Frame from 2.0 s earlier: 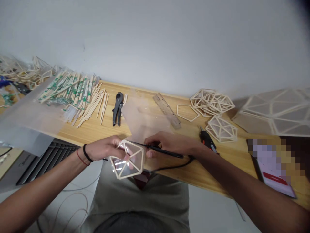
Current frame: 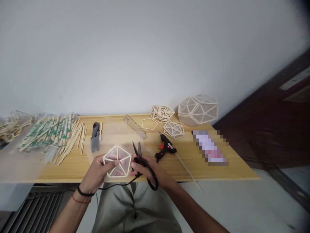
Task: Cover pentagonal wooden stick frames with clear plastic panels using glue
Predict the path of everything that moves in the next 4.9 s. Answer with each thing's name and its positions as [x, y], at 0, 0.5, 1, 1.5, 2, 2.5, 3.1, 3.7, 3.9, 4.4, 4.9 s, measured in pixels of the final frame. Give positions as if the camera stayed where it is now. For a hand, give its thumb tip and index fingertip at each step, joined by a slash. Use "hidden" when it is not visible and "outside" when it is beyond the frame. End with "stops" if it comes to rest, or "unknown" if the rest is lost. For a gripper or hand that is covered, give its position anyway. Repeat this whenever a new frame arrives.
pentagonal stick frame with clear plastic panel: [118, 161] [108, 164] [112, 146] [123, 123] [124, 129] [122, 126] [124, 127] [127, 141] [127, 139] [118, 125] [121, 127]
black scissors: [142, 162] [139, 158] [135, 149] [140, 130] [141, 131] [141, 131] [142, 131] [139, 133] [139, 132] stops
left hand: [121, 162]/[121, 162] [111, 166]/[111, 162] [113, 144]/[114, 142] [124, 121]/[125, 121] [126, 130]/[124, 129] [123, 126]/[120, 127] [125, 127]/[121, 128] [129, 142]/[128, 138] [129, 140]/[130, 137] [119, 125]/[118, 120] [123, 128]/[122, 123]
right hand: [129, 167]/[131, 167] [130, 156]/[129, 157] [124, 148]/[124, 148] [129, 128]/[132, 128] [130, 130]/[133, 132] [132, 128]/[132, 131] [133, 127]/[134, 130] [132, 134]/[134, 137] [131, 132]/[134, 135] [131, 130]/[132, 136] [132, 128]/[133, 135]

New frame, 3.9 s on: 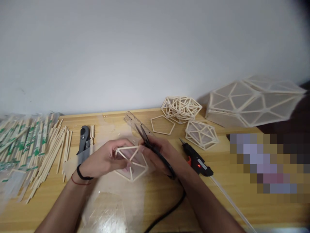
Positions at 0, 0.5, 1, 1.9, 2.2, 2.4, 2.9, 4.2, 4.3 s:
pentagonal stick frame with clear plastic panel: [131, 162] [112, 139] [119, 142] [120, 142] [119, 142] [119, 141] [117, 142] [124, 146] [124, 147]
black scissors: [151, 148] [155, 154] [155, 152] [154, 154] stops
left hand: [134, 163]/[136, 156] [115, 141]/[113, 128] [122, 145]/[120, 133] [122, 140]/[123, 123] [122, 140]/[122, 122] [121, 140]/[122, 122] [120, 141]/[121, 126] [125, 144]/[123, 139] [126, 145]/[122, 140]
right hand: [137, 148]/[143, 153] [139, 151]/[139, 157] [142, 150]/[142, 159] [140, 154]/[142, 163] [140, 155]/[142, 166] [140, 154]/[145, 166] [138, 157]/[143, 166] [136, 155]/[140, 163] [136, 155]/[140, 162]

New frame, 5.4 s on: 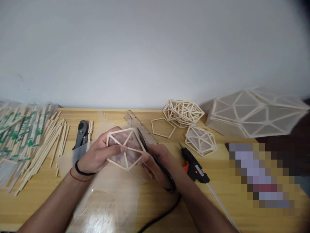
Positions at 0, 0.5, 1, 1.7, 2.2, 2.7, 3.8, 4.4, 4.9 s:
pentagonal stick frame with clear plastic panel: [125, 148] [126, 151] [123, 153] [114, 158] [115, 152] [118, 136] [121, 134] stops
black scissors: hidden [153, 156] [151, 157] [147, 161] [152, 161] [157, 145] [150, 155] [149, 157] [147, 153]
left hand: [127, 146]/[122, 143] [128, 150]/[125, 145] [126, 152]/[124, 147] [119, 162]/[126, 156] [119, 154]/[126, 145] [123, 138]/[123, 128] [124, 131]/[117, 125] [124, 134]/[117, 128] [125, 133]/[114, 127]

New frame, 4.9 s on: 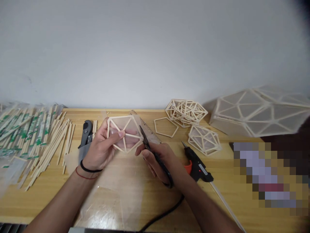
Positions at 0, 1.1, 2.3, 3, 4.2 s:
pentagonal stick frame with clear plastic panel: [125, 133] [128, 136] [131, 141] [131, 140] [135, 152]
black scissors: [151, 151] [153, 150] [155, 150] hidden [161, 140]
left hand: [130, 131]/[119, 126] [131, 134]/[123, 128] [136, 139]/[127, 133] [135, 137]/[128, 131] [139, 151]/[134, 140]
right hand: [140, 148]/[138, 158] [136, 148]/[142, 157] [143, 143]/[148, 162] unknown

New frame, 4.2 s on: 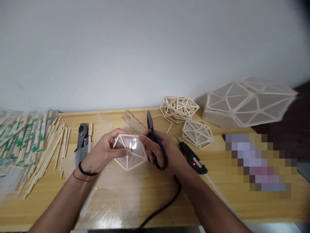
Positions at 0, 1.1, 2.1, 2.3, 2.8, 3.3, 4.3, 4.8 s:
pentagonal stick frame with clear plastic panel: [129, 151] [118, 134] [117, 134] [120, 137] [121, 138] [121, 139] [125, 143] [125, 144]
black scissors: [154, 138] [146, 148] stops
left hand: [133, 150]/[128, 140] [121, 133]/[112, 123] [120, 134]/[111, 124] [122, 138]/[114, 126] [123, 137]/[115, 126] [123, 139]/[116, 128] [127, 142]/[123, 129] [128, 143]/[124, 130]
right hand: [138, 135]/[143, 144] [136, 147]/[134, 156] [133, 147]/[140, 155] [132, 148]/[139, 154] [131, 148]/[138, 155] [130, 149]/[142, 157] [137, 145]/[144, 158] [135, 143]/[144, 159]

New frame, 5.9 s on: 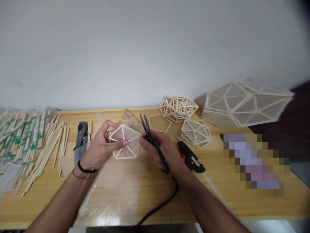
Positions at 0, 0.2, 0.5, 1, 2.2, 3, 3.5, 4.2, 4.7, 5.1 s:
pentagonal stick frame with clear plastic panel: [124, 142] [128, 154] [124, 145] [119, 138] [119, 144] [119, 143] [120, 144] [120, 144] [121, 147] [123, 148]
black scissors: [151, 140] [151, 143] [151, 141] hidden [148, 153] [146, 151] stops
left hand: [130, 143]/[119, 129] [133, 155]/[128, 137] [129, 146]/[122, 139] [124, 140]/[117, 131] [123, 143]/[120, 138] [122, 141]/[117, 137] [124, 147]/[121, 140] [123, 144]/[121, 138] [124, 146]/[122, 140] [126, 147]/[124, 142]

